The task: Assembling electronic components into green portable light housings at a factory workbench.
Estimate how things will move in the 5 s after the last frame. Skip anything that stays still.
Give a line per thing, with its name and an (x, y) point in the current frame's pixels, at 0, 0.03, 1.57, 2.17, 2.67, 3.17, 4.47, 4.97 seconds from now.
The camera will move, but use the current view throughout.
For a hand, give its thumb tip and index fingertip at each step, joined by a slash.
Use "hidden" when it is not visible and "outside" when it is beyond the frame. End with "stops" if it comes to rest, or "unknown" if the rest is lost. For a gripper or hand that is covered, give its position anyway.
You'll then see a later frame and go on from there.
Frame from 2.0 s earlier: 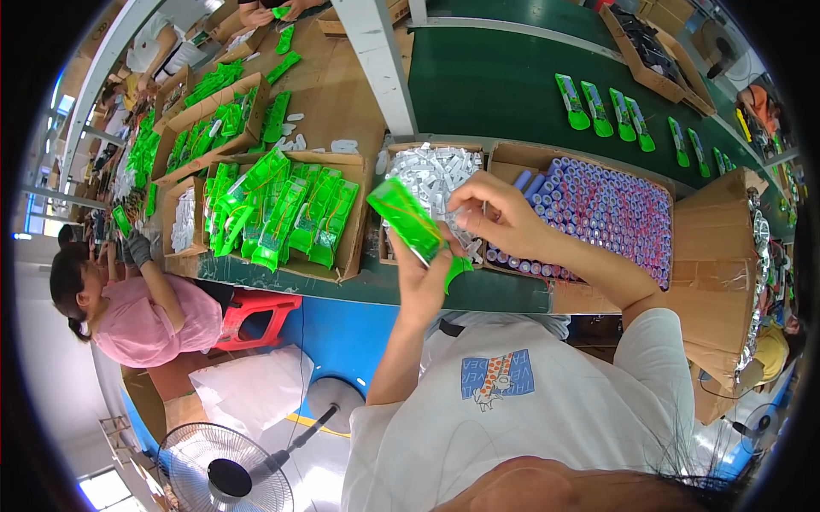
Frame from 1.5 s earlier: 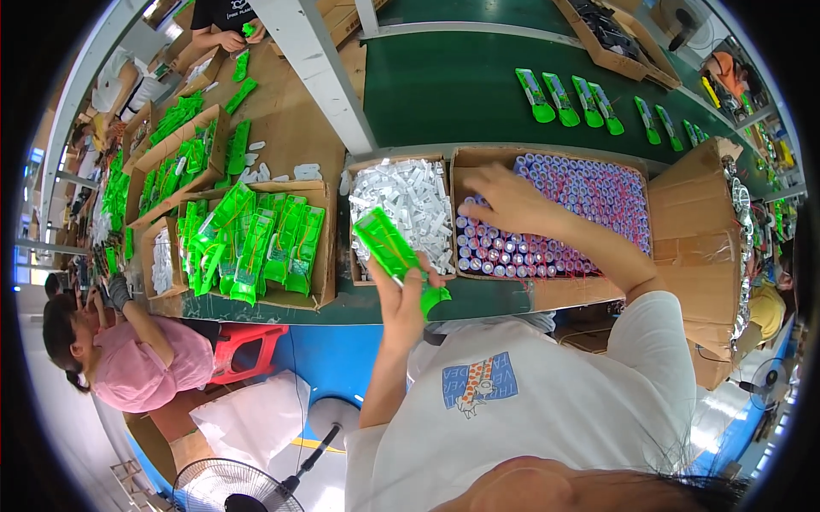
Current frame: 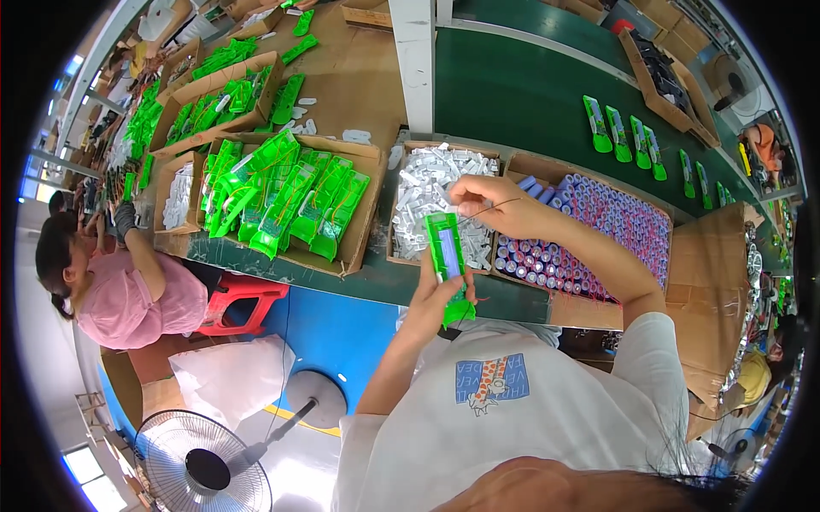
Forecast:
green light housing: (448, 262) (447, 264) (616, 128) stops
green light housing: hidden hidden (320, 172) (437, 207) (460, 226) (474, 245) (434, 261) (452, 258)
purple cylindrical battery: (448, 252) (448, 252) (609, 124) stops
purple cylindrical battery: hidden hidden hidden hidden hidden (520, 193) (430, 248) (450, 246)
small white plastic piece: hidden hidden hidden hidden hidden hidden (454, 197) (447, 213)
left hand: (459, 279)/(446, 244) (459, 276)/(447, 243) (307, 197)/(303, 157) (465, 237)/(431, 198) (465, 250)/(455, 218) (478, 263)/(470, 229) (448, 271)/(435, 245) (464, 262)/(454, 248)
right hand: (461, 210)/(455, 202) (462, 214)/(455, 205) (518, 165)/(514, 159) (465, 222)/(462, 222) (503, 230)/(501, 220) (531, 198)/(532, 186) (454, 200)/(455, 193) (457, 213)/(457, 209)

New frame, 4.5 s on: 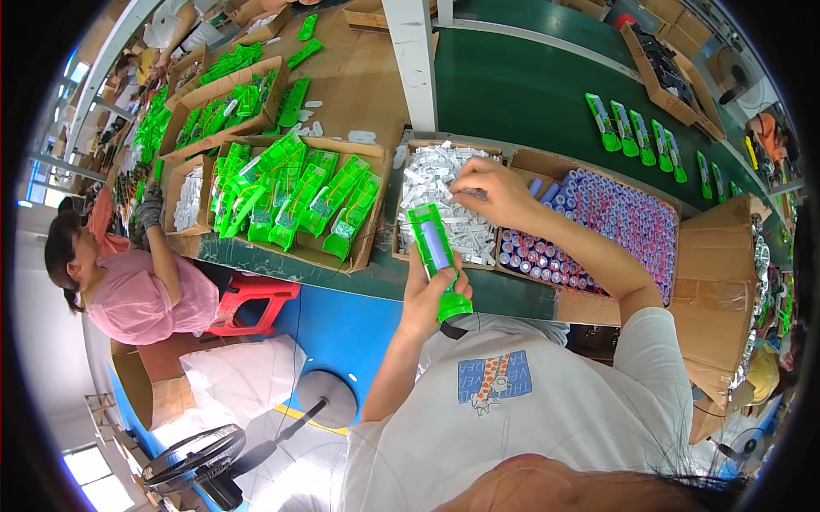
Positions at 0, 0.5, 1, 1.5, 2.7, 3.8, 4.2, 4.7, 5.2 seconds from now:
green light housing: (437, 259) (456, 255) (465, 253) (470, 251) (487, 247) (611, 116) stops
green light housing: hidden hidden hidden hidden hidden (430, 186) (469, 203) (485, 227) (486, 229)
purple cylindrical battery: (434, 246) (453, 244) (460, 247) (463, 247) (485, 245) (601, 113) stops
purple cylindrical battery: hidden hidden hidden hidden hidden (538, 187) (538, 187) (535, 200) (485, 215)
small white plastic piece: (457, 196) (450, 211) (451, 215) (459, 216) (475, 207) hidden hidden hidden hidden
left hand: (452, 269)/(439, 244) (467, 259)/(458, 245) (476, 265)/(464, 241) (477, 267)/(466, 238) (499, 268)/(490, 235) (427, 198)/(433, 186) (467, 236)/(454, 195) (480, 247)/(482, 224) (498, 251)/(489, 219)
right hand: (457, 199)/(458, 191) (460, 211)/(460, 207) (460, 216)/(461, 203) (472, 215)/(461, 202) (487, 213)/(482, 203) (479, 231)/(457, 226) (471, 229)/(478, 223) (542, 203)/(537, 194) (485, 224)/(504, 226)

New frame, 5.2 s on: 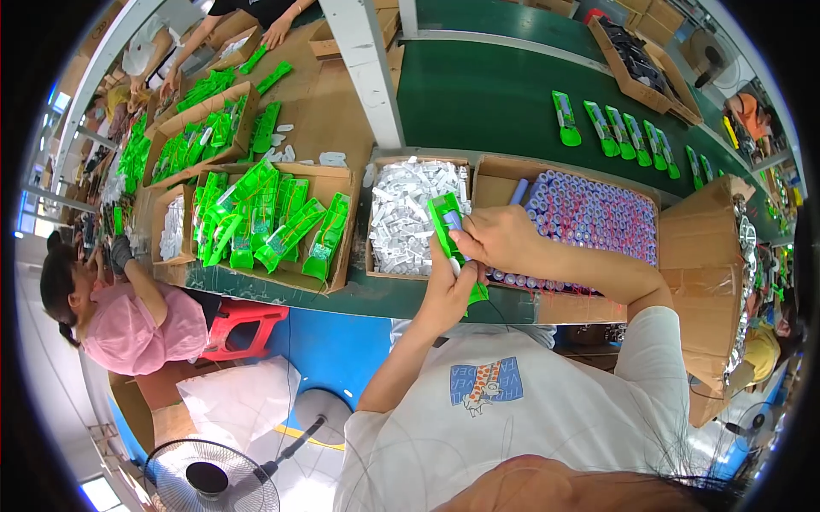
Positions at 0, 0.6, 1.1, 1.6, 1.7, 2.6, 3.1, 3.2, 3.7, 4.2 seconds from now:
green light housing: (454, 241) (403, 261) (421, 259) (458, 245) (489, 194) (567, 121) stops
green light housing: (327, 237) (327, 237) (327, 237) (327, 237) (327, 237) (398, 228) (417, 247) (436, 250) (429, 261) (378, 261)
purple cylindrical battery: (454, 227) (404, 248) (424, 244) (459, 234) (497, 184) (564, 114) stops
purple cylindrical battery: hidden hidden hidden hidden hidden hidden (480, 215) (482, 221) (424, 239) (371, 251)
small white plastic piece: hidden (420, 205) (412, 216) (445, 202) hidden hidden hidden hidden hidden hidden
left hand: (471, 260)/(460, 229) (427, 268)/(414, 249) (436, 255)/(433, 244) (472, 255)/(468, 230) (409, 246)/(408, 222) (432, 255)/(406, 218) (434, 259)/(423, 233) (454, 264)/(442, 240) (440, 275)/(428, 238) (399, 268)/(382, 246)
right hand: (455, 235)/(476, 236) (427, 215)/(421, 199) (420, 219)/(409, 207) (440, 205)/(448, 204) (484, 138)/(486, 141) (430, 229)/(426, 225) (484, 231)/(490, 221) (484, 235)/(484, 217) (450, 282)/(421, 253) (411, 215)/(410, 209)

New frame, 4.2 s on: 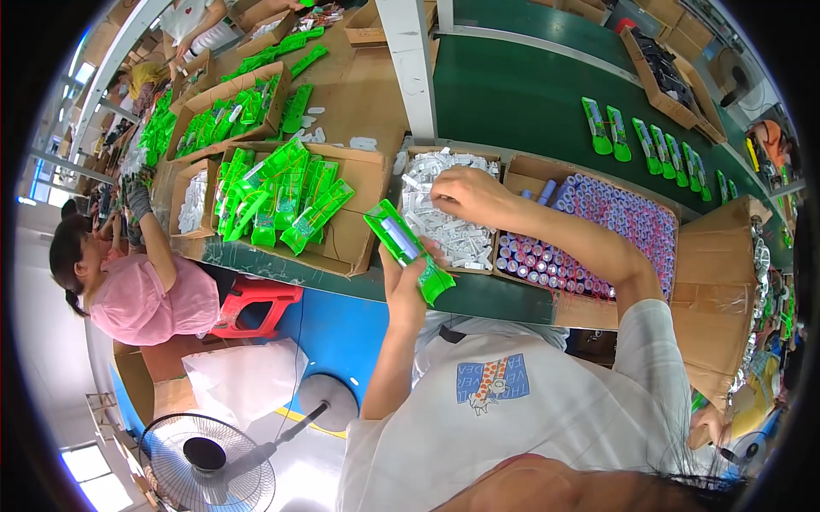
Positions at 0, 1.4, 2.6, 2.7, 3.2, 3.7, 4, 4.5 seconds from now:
green light housing: (405, 248) (431, 256) (582, 119) (594, 127) stops
green light housing: (318, 215) (318, 215) (318, 202) (322, 198) (434, 216) (428, 223) (420, 232) (429, 228)
purple cylindrical battery: (400, 237) (439, 231) (589, 118) (589, 118) (596, 125) stops
small white plastic piece: (418, 186) (438, 198) hidden hidden hidden hidden hidden hidden
left hand: (425, 257)/(410, 233) (455, 237)/(450, 222) (305, 221)/(302, 210) (355, 206)/(345, 204) (463, 251)/(448, 210) (465, 254)/(439, 219) (457, 248)/(418, 212) (461, 253)/(436, 215)
right hand: (440, 206)/(439, 200) (441, 192)/(435, 185) (584, 93)/(582, 90) (552, 85)/(550, 71) (467, 242)/(466, 230) (468, 246)/(465, 237) (478, 242)/(476, 233) (467, 227)/(468, 238)

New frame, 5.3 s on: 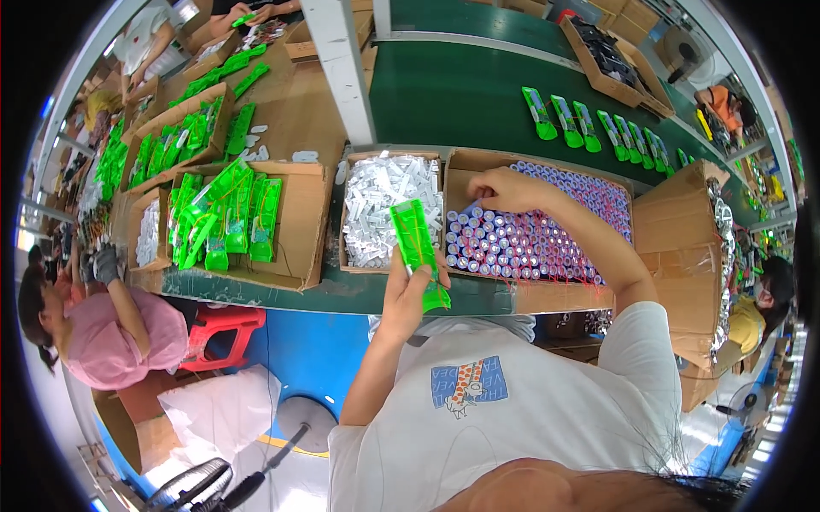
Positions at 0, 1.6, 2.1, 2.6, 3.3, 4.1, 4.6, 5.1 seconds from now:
green light housing: (418, 250) (349, 267) (351, 263) (380, 259) (394, 263) (422, 270) (416, 260) (526, 115)
purple cylindrical battery: (478, 195) (335, 255) (338, 251) (371, 243) (392, 253) (421, 258) (416, 248) (528, 105)
small white plastic piece: hidden hidden hidden (382, 212) (380, 224) (411, 215) (405, 218) hidden
left hand: (428, 266)/(429, 246) (352, 262)/(356, 252) (362, 252)/(351, 239) (388, 251)/(382, 238) (407, 264)/(398, 242) (430, 273)/(428, 250) (429, 264)/(422, 237) (271, 232)/(255, 223)
right hand: (478, 202)/(470, 194) (395, 227)/(392, 224) (400, 217)/(397, 212) (385, 209)/(381, 203) (386, 214)/(394, 195) (419, 219)/(412, 211) (417, 215)/(414, 195) (527, 77)/(524, 80)

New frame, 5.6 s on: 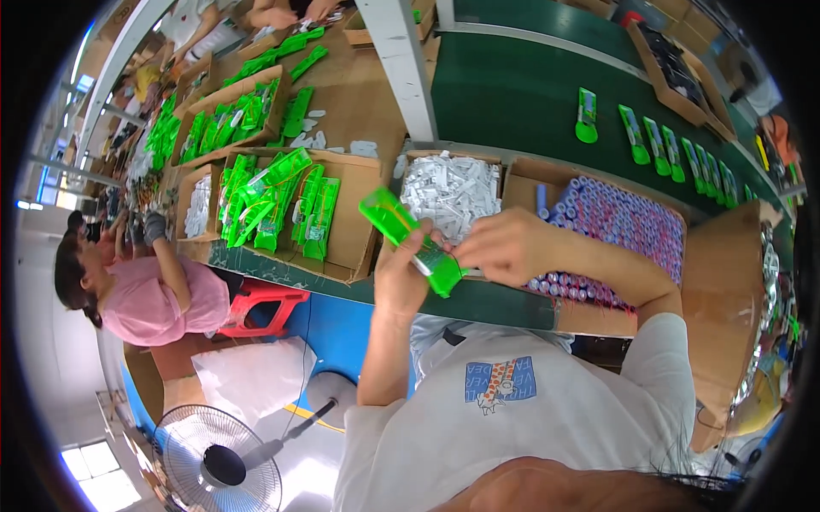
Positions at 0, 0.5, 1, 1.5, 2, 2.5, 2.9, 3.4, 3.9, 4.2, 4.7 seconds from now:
green light housing: (410, 239) (463, 252) (462, 244) (471, 245) (468, 242) (480, 256) (486, 261) (478, 281) (436, 272) (443, 264) (595, 107)
purple cylindrical battery: (541, 197) (541, 197) (541, 197) (541, 197) (542, 200) (481, 238) (488, 255) (486, 283) (433, 255) (444, 251) (600, 96)
left hand: (423, 237)/(412, 213) (475, 288)/(468, 241) (461, 259)/(462, 233) (475, 262)/(472, 232) (477, 266)/(477, 241) (489, 268)/(488, 237) (494, 279)/(493, 253) (482, 302)/(466, 272) (441, 266)/(438, 251) (453, 266)/(447, 246) (329, 228)/(314, 213)
right hand: (477, 257)/(461, 248) (467, 252)/(466, 249) (473, 273)/(485, 269) (485, 277)/(498, 275) (537, 191)/(547, 190) (506, 259)/(487, 236) (520, 216)/(507, 216) (448, 244)/(458, 246) (433, 220)/(432, 212) (448, 228)/(460, 226) (597, 78)/(591, 75)

